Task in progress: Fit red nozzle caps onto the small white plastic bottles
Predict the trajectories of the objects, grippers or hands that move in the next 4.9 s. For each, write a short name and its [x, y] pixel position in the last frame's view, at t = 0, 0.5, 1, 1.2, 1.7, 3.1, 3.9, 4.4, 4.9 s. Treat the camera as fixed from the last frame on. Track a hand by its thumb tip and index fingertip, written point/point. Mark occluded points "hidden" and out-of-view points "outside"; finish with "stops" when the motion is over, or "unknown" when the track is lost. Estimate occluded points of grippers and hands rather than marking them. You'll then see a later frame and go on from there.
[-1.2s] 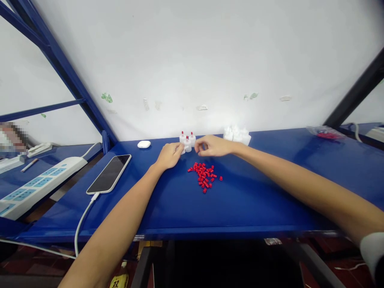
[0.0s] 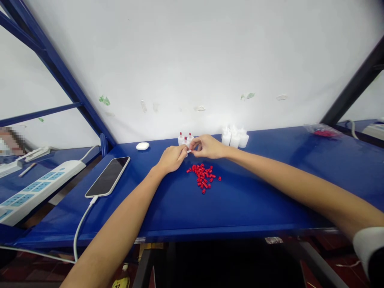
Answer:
stack of white plastic nozzle tops: [185, 151] [184, 152] [178, 146] [179, 148] [176, 148] [182, 149] [179, 148] [179, 149] [172, 144]
left hand: [187, 149]/[187, 156] [191, 151]/[187, 157] [178, 137]/[179, 152] [179, 136]/[180, 155] [175, 139]/[178, 154] [180, 138]/[185, 151] [180, 142]/[182, 152] [178, 140]/[180, 140] [177, 140]/[178, 141]
right hand: [196, 154]/[191, 153] [193, 156]/[189, 152] [188, 157]/[178, 154] [188, 157]/[175, 151] [198, 153]/[191, 147] [182, 145]/[183, 144] [186, 149]/[184, 146] [194, 146]/[182, 141] [198, 149]/[190, 146]

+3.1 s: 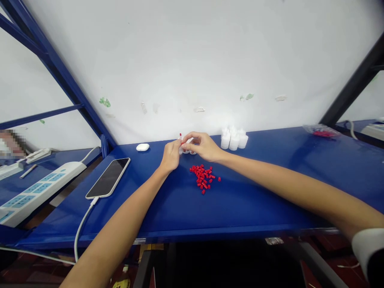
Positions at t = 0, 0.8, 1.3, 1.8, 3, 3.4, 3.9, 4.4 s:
stack of white plastic nozzle tops: [181, 150] [179, 149] [179, 149] [171, 145] [177, 148] stops
left hand: [180, 139]/[185, 152] [180, 143]/[182, 153] [177, 141]/[180, 141] [176, 141]/[178, 142] [179, 147]/[182, 148] [182, 146]/[186, 146] [183, 145]/[187, 141] [181, 145]/[184, 141]
right hand: [182, 146]/[183, 145] [185, 150]/[184, 147] [194, 147]/[182, 142] [198, 150]/[190, 147] [191, 171]/[193, 170] [185, 145]/[186, 144] [184, 145]/[186, 142] [187, 151]/[182, 147]

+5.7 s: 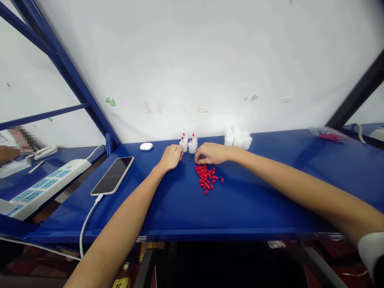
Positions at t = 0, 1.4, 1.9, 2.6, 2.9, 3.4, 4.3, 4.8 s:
stack of white plastic nozzle tops: [229, 141] [229, 141] [229, 141] [215, 147] [199, 143] [193, 152] [182, 150] [185, 149]
left hand: [182, 149]/[182, 157] [180, 146]/[180, 153] [184, 148]/[184, 151] [183, 141]/[185, 150] [181, 137]/[188, 142] [194, 141]/[196, 144] [183, 143]/[188, 151] [184, 145]/[189, 152]
right hand: [201, 163]/[198, 166] [199, 153]/[194, 154] [226, 136]/[226, 130] [217, 153]/[210, 149] [196, 151]/[190, 143] [189, 160]/[180, 141] [199, 166]/[195, 171] [194, 150]/[192, 149]

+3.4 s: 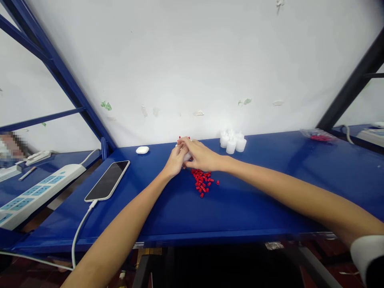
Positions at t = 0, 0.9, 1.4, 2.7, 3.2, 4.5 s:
stack of white plastic nozzle tops: [187, 156] [177, 154] [180, 153] [179, 153] hidden [181, 156]
left hand: [190, 145]/[192, 148] [179, 147]/[184, 154] [180, 149]/[185, 156] [177, 141]/[182, 158] [178, 143]/[179, 158] [182, 148]/[183, 163]
right hand: [185, 163]/[176, 145] [195, 169]/[191, 174] [189, 153]/[188, 152] [193, 147]/[181, 146] [198, 153]/[188, 152] [187, 155]/[185, 157]

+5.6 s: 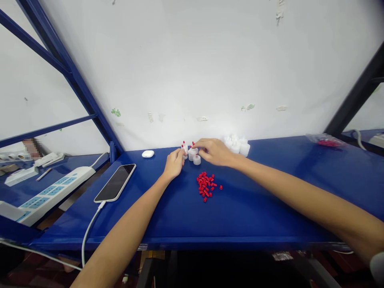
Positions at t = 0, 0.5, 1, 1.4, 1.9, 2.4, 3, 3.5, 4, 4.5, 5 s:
white plastic nozzle top: hidden hidden hidden hidden hidden [190, 155] [205, 162] [199, 161] stops
left hand: [184, 150]/[187, 157] [185, 149]/[189, 159] [190, 152]/[189, 166] [185, 150]/[193, 158] [189, 158]/[190, 152] [186, 148]/[189, 148] [191, 163]/[194, 165] [188, 161]/[193, 162] [190, 153]/[190, 166] [190, 154]/[193, 169] [188, 149]/[191, 168]
right hand: [201, 151]/[190, 151] [203, 157]/[197, 157] [209, 174]/[204, 174] [197, 163]/[193, 163] [194, 162]/[188, 163] [198, 154]/[188, 154] [209, 162]/[202, 163] [208, 164]/[197, 163] [207, 172]/[201, 173] [206, 172]/[199, 174] [195, 160]/[192, 159]

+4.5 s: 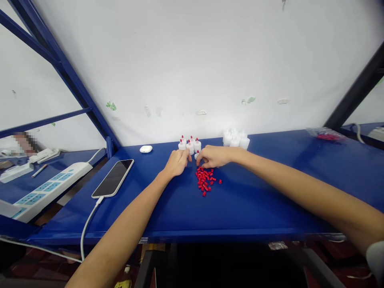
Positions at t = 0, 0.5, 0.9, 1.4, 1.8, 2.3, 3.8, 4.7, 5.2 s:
stack of white plastic nozzle tops: hidden [186, 157] [187, 157] [186, 156] [183, 149] hidden hidden hidden hidden
stack of white plastic nozzle tops: [235, 143] [235, 143] [235, 143] [235, 143] [235, 143] hidden [220, 150] [190, 152] [183, 150]
left hand: [189, 149]/[192, 163] [187, 144]/[190, 162] [189, 146]/[195, 149] [189, 153]/[194, 147] [185, 152]/[188, 143] [183, 146]/[188, 145] [181, 148]/[185, 144] [193, 143]/[195, 144] [186, 145]/[188, 151]
right hand: [205, 167]/[198, 169] [194, 155]/[191, 153] [191, 157]/[187, 156] [192, 156]/[186, 155] [192, 157]/[188, 158] [200, 144]/[191, 143] [221, 156]/[215, 150] [195, 160]/[187, 149] [201, 161]/[200, 164]

